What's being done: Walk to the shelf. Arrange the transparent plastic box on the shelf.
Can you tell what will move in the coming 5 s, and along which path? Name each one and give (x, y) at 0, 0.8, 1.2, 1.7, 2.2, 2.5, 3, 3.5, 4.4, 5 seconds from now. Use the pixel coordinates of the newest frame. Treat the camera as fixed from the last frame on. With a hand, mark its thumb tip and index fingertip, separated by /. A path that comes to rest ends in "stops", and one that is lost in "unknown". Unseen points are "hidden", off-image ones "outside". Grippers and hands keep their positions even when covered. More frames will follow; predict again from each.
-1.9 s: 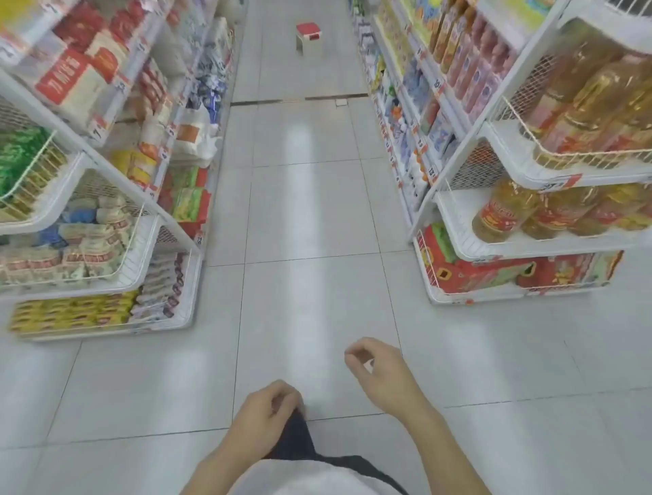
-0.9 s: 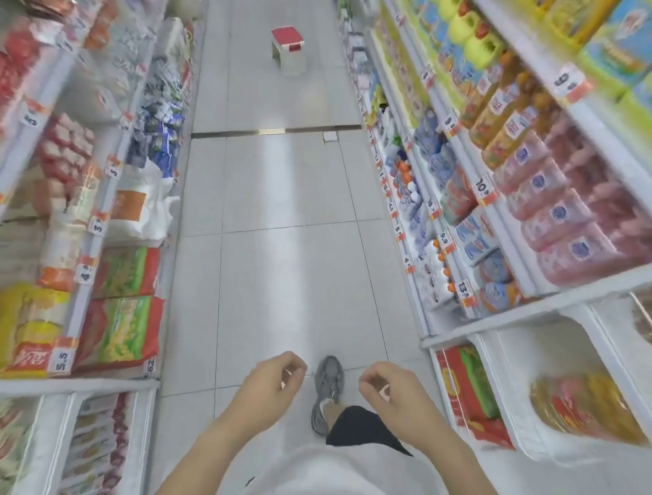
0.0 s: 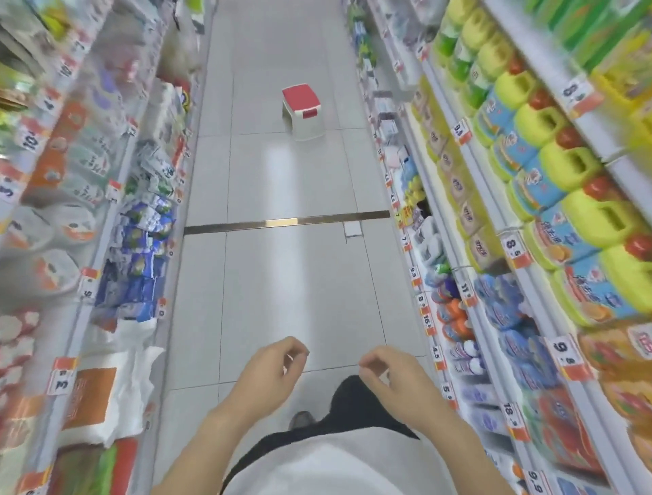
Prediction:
left hand: (303, 356)/(308, 362) (309, 64)/(312, 65) outside outside outside outside (384, 1)/(387, 5) (389, 20)/(392, 15) (388, 17)/(390, 14) outside
right hand: (362, 370)/(359, 372) (332, 51)/(332, 54) outside outside outside outside (386, 4)/(391, 4) (387, 14)/(395, 16) (396, 5)/(401, 6) (402, 37)/(410, 41)

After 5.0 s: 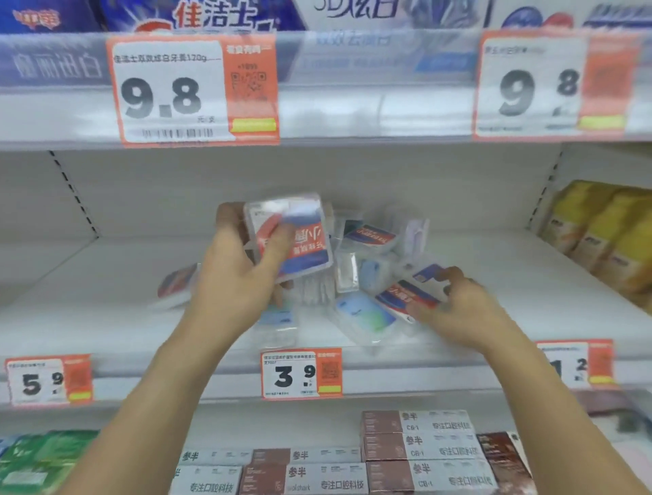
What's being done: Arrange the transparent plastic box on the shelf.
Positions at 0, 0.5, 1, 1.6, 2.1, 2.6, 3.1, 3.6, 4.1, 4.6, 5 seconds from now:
red and blue floss box: (289, 237) (481, 282) (529, 317) stops
red and blue floss box: (413, 293) (615, 265) (595, 298) stops
floss box with blue barcode label: hidden hidden hidden hidden (422, 291) (418, 307) stops
red and blue floss box: (369, 236) (369, 236) (369, 236) (369, 236) (369, 236) (368, 234) (391, 222) (422, 231) (503, 213) hidden hidden
red and blue floss box: hidden hidden hidden hidden hidden hidden hidden (354, 226) (415, 212) (499, 286) (499, 286)
clear box with pastel label: (346, 272) (346, 272) (346, 272) (337, 277) (338, 277) (330, 296) (327, 303) stops
left hand: (290, 222)/(270, 219) (479, 265)/(454, 252) (455, 271)/(441, 266) (340, 288)/(351, 253) (337, 280)/(359, 248) (348, 327)/(352, 294) (333, 252)/(324, 220) (359, 236)/(336, 224) (420, 204)/(418, 182) (484, 273)/(477, 266) (303, 261)/(289, 235)
right hand: (406, 300)/(429, 283) (635, 249)/outside (543, 237)/(535, 228) (403, 259)/(423, 243) (410, 287)/(417, 264) (367, 233)/(374, 214) (390, 216)/(408, 233) (428, 217)/(428, 217) (515, 197)/(510, 223) (603, 227)/(594, 213) (351, 249)/(343, 241)

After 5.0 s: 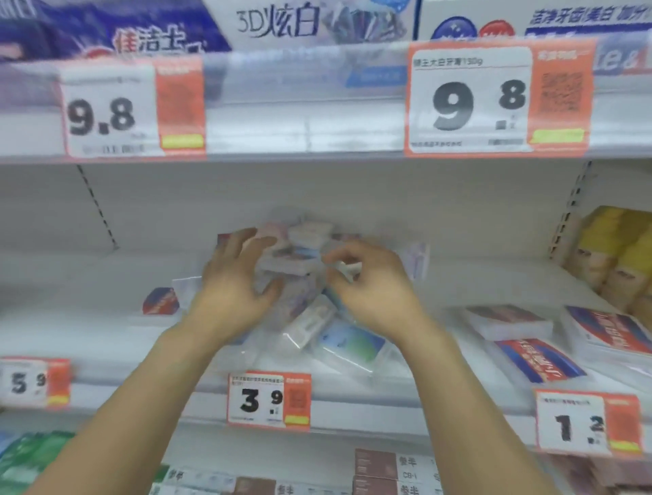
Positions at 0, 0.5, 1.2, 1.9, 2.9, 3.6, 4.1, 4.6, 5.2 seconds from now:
red and blue floss box: (158, 304) hidden hidden (475, 285) (487, 301) hidden hidden hidden hidden
red and blue floss box: (289, 263) (280, 261) (258, 265) (594, 271) (577, 341) hidden hidden hidden hidden
red and blue floss box: (346, 243) (346, 243) (346, 243) (346, 243) (341, 244) (358, 246) (317, 263) (320, 260) (479, 270)
red and blue floss box: (231, 240) (231, 240) (231, 240) (231, 240) (231, 240) (223, 240) (236, 240) (194, 244) (357, 282)
clear wrapped multipack of boxes: (188, 291) (198, 273) (196, 285) stops
left hand: (280, 280)/(273, 253) (204, 282)/(182, 254) (154, 248)/(122, 241) (509, 315)/(470, 271) (279, 306)/(282, 272) (226, 232)/(227, 235) (236, 234)/(235, 221) (184, 216)/(181, 232) (354, 250)/(343, 252)
right hand: (328, 270)/(321, 262) (293, 272)/(285, 250) (277, 243)/(288, 245) (573, 250)/(602, 231) (323, 259)/(329, 243) (354, 224)/(360, 241) (302, 255)/(312, 266) (313, 259)/(314, 259) (458, 279)/(473, 250)

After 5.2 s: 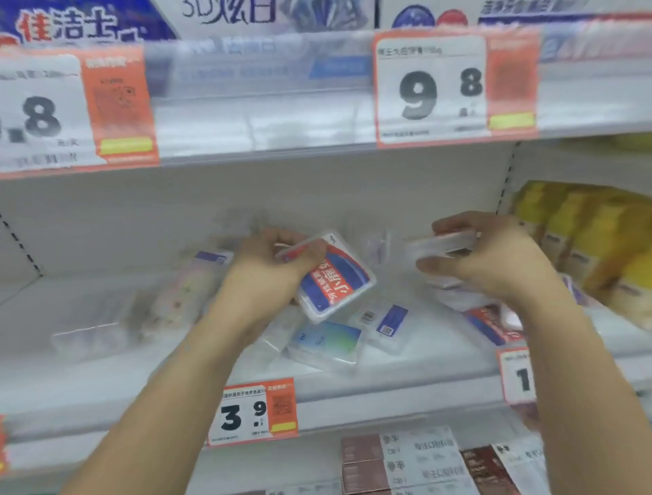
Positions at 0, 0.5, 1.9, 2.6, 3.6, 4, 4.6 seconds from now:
red and blue floss box: (440, 250) (547, 310) hidden hidden hidden hidden hidden
red and blue floss box: (328, 277) (478, 273) hidden hidden hidden hidden hidden
red and blue floss box: (212, 258) (212, 258) (207, 269) (295, 267) (379, 256) (513, 259) hidden
clear wrapped multipack of boxes: (242, 309) (242, 309) (242, 309) (250, 313) (229, 320) (219, 324) hidden
clear box with pink label: (181, 296) (181, 296) (109, 349) (94, 333) stops
left hand: (323, 246)/(311, 248) (502, 275)/(467, 269) (142, 307)/(136, 296) (246, 354)/(257, 284) (299, 278)/(284, 252) (502, 325)/(477, 262) (512, 296)/(478, 267)
right hand: (424, 261)/(433, 232) (540, 251)/(544, 242) (186, 286)/(221, 249) (290, 280)/(303, 261) (383, 293)/(374, 253) (508, 265)/(513, 247) (522, 329)/(532, 283)

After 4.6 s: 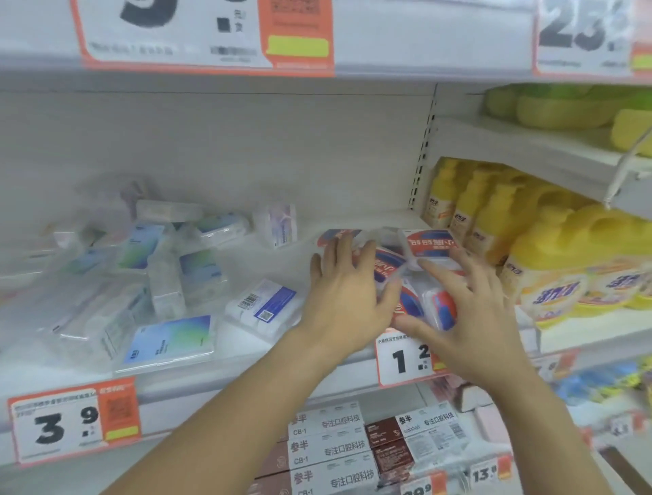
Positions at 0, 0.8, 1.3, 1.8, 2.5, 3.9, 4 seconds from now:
clear wrapped multipack of boxes: hidden hidden hidden (63, 316) (31, 258) outside outside
clear wrapped multipack of boxes: (117, 196) (117, 196) (117, 196) (117, 196) (117, 196) (110, 202) (92, 200)
left hand: (396, 276)/(373, 246) (364, 290)/(361, 260) (132, 299)/(127, 271) outside outside outside (11, 223)/outside
right hand: (394, 312)/(419, 263) (374, 282)/(417, 240) (199, 270)/(208, 254) (69, 347)/(72, 285) outside/(7, 219) (100, 225)/(114, 175) (69, 218)/(82, 163)

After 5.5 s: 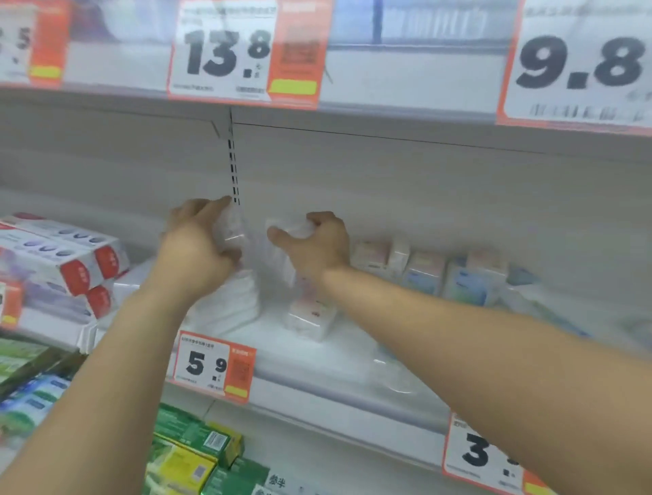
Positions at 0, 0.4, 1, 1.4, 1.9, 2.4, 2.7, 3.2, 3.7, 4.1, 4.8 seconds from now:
clear wrapped multipack of boxes: (224, 303) (224, 303) (224, 303) (224, 303) (224, 303) (224, 303) (224, 303) (224, 303) (215, 291) (219, 289) (216, 326)
clear wrapped multipack of boxes: (288, 248) (277, 274) (277, 274) (277, 274) (277, 274) (277, 274) (277, 274) (277, 274) hidden hidden hidden
clear box with blue-green label: (394, 351) (394, 351) (417, 354) (434, 364) (453, 376) (465, 375) (470, 374) (480, 378) hidden hidden hidden
clear box with blue-green label: (610, 413) (610, 413) (610, 413) (610, 413) (610, 413) (538, 387) (567, 381) hidden hidden hidden hidden
clear box with pastel label: hidden hidden (503, 341) (527, 358) (527, 358) (483, 325) (503, 332) (526, 331) hidden hidden hidden
clear box with pink label: (311, 314) (311, 314) (311, 314) (311, 314) (311, 314) (311, 314) (395, 322) (412, 322) hidden hidden hidden
clear box with pink label: (487, 264) (487, 264) (487, 264) (491, 259) (540, 304) (512, 277) stops
left hand: (241, 251)/(226, 198) (239, 233)/(219, 217) (445, 415)/(441, 333) (514, 358)/(452, 317) (492, 357)/(441, 308) (492, 347)/(437, 302) (458, 359)/(402, 300) (461, 329)/(425, 300) (218, 314)/(200, 261) (179, 312)/(179, 238) (144, 215)/(148, 224)
right hand: (271, 225)/(307, 215) (290, 252)/(301, 232) (514, 354)/(495, 312) (481, 276)/(496, 236) (543, 326)/(535, 280) (500, 329)/(522, 285) (560, 413)/(562, 315) (512, 341)/(528, 273) (239, 306)/(226, 236) (237, 319)/(248, 275) (166, 299)/(183, 224)

